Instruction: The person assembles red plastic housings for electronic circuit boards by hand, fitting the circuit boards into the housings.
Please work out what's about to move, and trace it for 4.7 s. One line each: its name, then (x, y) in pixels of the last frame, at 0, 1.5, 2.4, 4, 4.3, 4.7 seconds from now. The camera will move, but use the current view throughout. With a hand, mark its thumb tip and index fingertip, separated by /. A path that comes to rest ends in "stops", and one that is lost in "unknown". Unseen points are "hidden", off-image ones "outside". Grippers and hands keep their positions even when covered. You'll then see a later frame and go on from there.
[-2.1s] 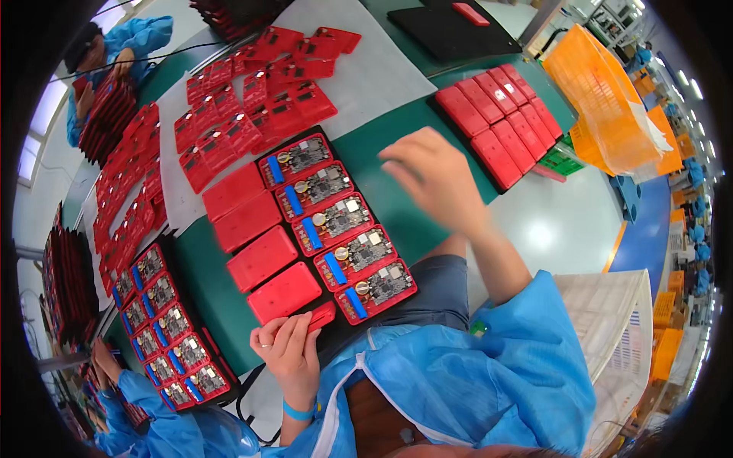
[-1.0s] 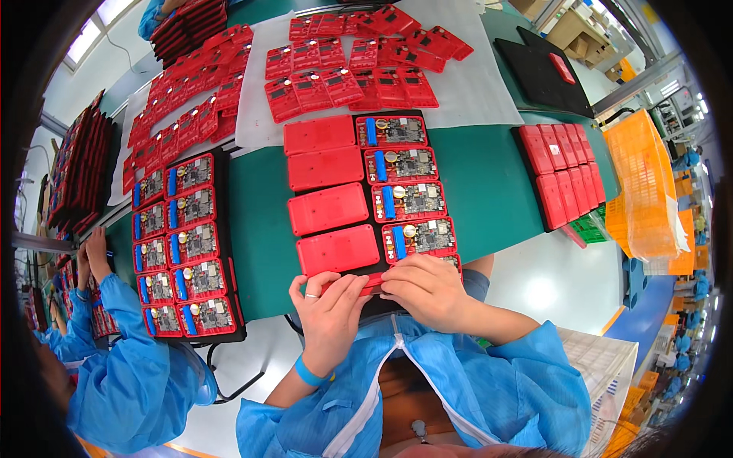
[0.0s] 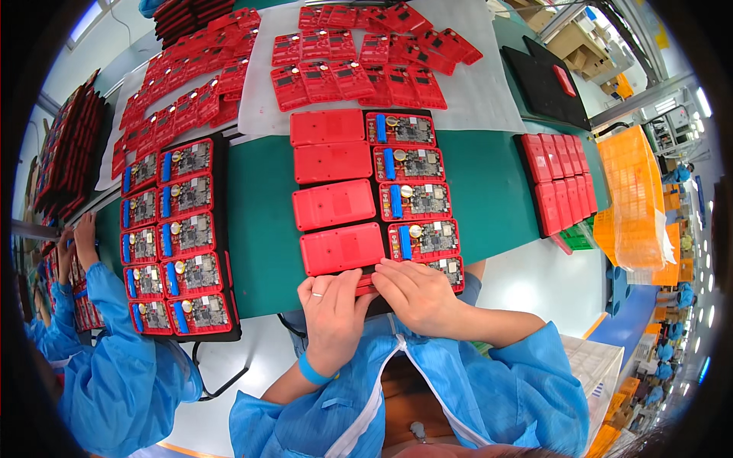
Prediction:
left hand: (366, 295)/(359, 275) (359, 295)/(353, 280) (357, 309)/(356, 293) (355, 289)/(358, 269) stops
right hand: (391, 296)/(379, 272) (370, 299)/(360, 282) (489, 208)/(485, 198) (384, 295)/(374, 270) (380, 295)/(374, 268) (406, 313)/(395, 283)

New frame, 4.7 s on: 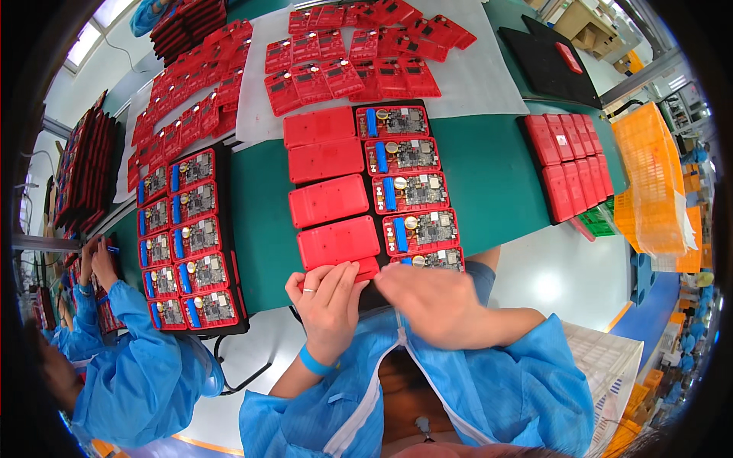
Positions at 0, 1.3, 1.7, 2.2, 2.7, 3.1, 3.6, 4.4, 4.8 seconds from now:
red plastic back cover: (420, 78) (420, 78) (422, 77) (434, 205) (447, 231) (456, 241) (466, 241) (526, 220) (518, 226)
left hand: (360, 282)/(353, 263) (355, 303)/(356, 287) (333, 295)/(333, 279) (365, 224)/(369, 198) (393, 239)/(398, 217) (394, 240)/(405, 227) (406, 252)/(413, 247) (374, 280)/(377, 272) (392, 294)/(394, 279)
right hand: (399, 305)/(384, 275) (446, 113)/(454, 96) (415, 99)/(440, 79) (459, 243)/(473, 175) (435, 277)/(448, 191) (445, 279)/(436, 208) (465, 283)/(435, 215) (550, 239)/(504, 193) (537, 243)/(499, 204)

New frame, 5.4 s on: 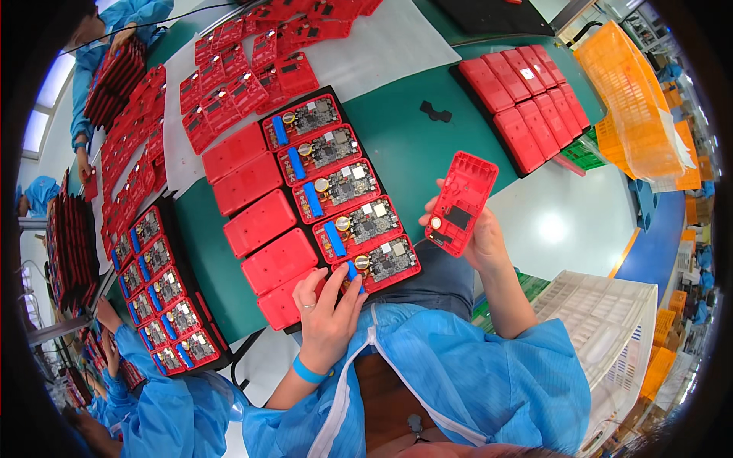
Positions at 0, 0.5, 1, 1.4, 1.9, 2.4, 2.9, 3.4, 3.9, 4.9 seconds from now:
red plastic back cover: (462, 203) (457, 204) (461, 204) hidden hidden hidden hidden (452, 215) (387, 255) (379, 268)
left hand: (358, 297)/(356, 279) (362, 299)/(359, 279) (351, 297)/(352, 280) (366, 300)/(360, 277) (335, 303)/(334, 291) (357, 298)/(359, 285) (365, 295)/(363, 284) (352, 311)/(345, 293) (341, 317)/(341, 306) (356, 304)/(354, 287)

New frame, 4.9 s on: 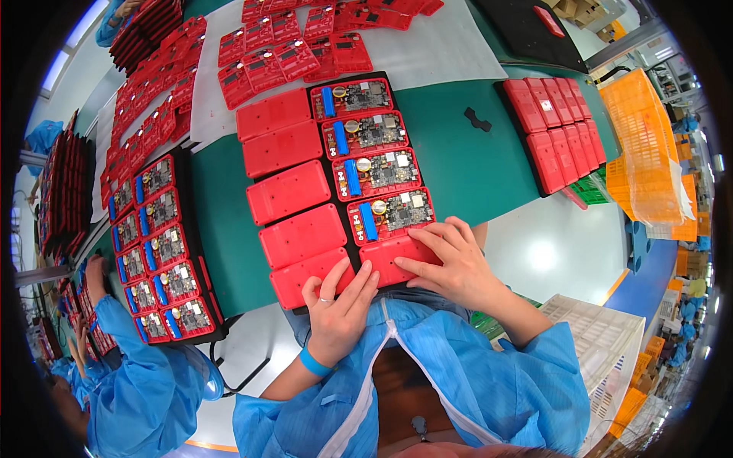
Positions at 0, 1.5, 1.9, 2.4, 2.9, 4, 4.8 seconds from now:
red housing with circuit board: (401, 263) (403, 266) (401, 270) (400, 264) (400, 266) (388, 259) (400, 248)
left hand: (370, 293)/(374, 274) (358, 294)/(372, 275) (358, 294)/(368, 279) (371, 288)/(364, 263) (374, 287)/(368, 267) (372, 281)/(372, 256) (399, 275)/(394, 241)
right hand: (414, 285)/(400, 259) (421, 280)/(444, 232) (423, 272)/(442, 240) (426, 270)/(428, 242) (429, 269)/(427, 247) (422, 265)/(417, 247) (424, 260)/(423, 236)

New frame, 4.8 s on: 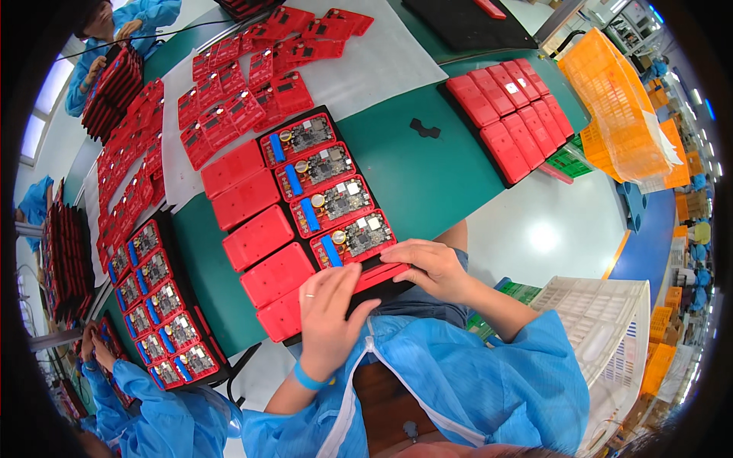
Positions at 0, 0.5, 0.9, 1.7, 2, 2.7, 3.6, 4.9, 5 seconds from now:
small black pry tool: (425, 129) (424, 135) (422, 115) (397, 264) hidden hidden hidden (438, 164) (438, 164)
red housing with circuit board: (368, 273) (368, 271) (368, 270) (360, 270) (359, 271) (357, 272) (353, 275) (361, 272) (361, 271)
left hand: (370, 298)/(357, 268) (377, 284)/(373, 267) (377, 280)/(374, 264) (380, 283)/(373, 265) (381, 282)/(374, 265) (379, 282)/(373, 267) (376, 282)/(363, 267) (367, 289)/(356, 273) (366, 288)/(356, 272)
right hand: (393, 279)/(386, 257) (423, 141)/(429, 128) (423, 118)/(427, 115) (410, 274)/(403, 262) (411, 277)/(402, 261) (405, 283)/(397, 260) (397, 282)/(386, 261) (397, 279)/(388, 252) (394, 280)/(385, 254)

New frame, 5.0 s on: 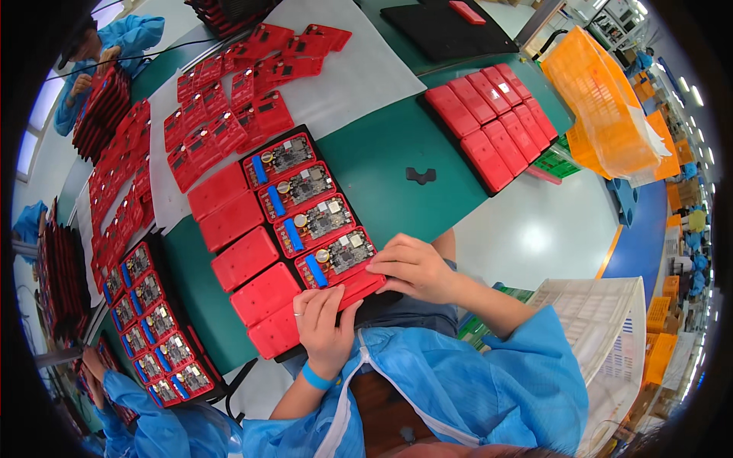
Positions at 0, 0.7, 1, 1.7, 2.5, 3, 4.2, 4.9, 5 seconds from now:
red housing with circuit board: (347, 286) (356, 301) stops
red plastic back cover: (306, 66) (306, 66) (306, 66) (296, 71) (348, 250) (371, 228) (343, 239) (352, 237) (353, 237)
left hand: (354, 302)/(342, 287) (363, 324)/(363, 307) (353, 325)/(364, 302) (358, 320)/(366, 299) (326, 279)/(332, 258) (315, 314)/(317, 302) (325, 289)/(326, 281) stops
right hand: (381, 293)/(371, 268) (397, 303)/(387, 288) (393, 249)/(391, 238) (307, 90)/(299, 58) (366, 299)/(337, 205) (387, 266)/(376, 198) (367, 265)/(347, 231) (372, 266)/(353, 229) (372, 266)/(355, 230)

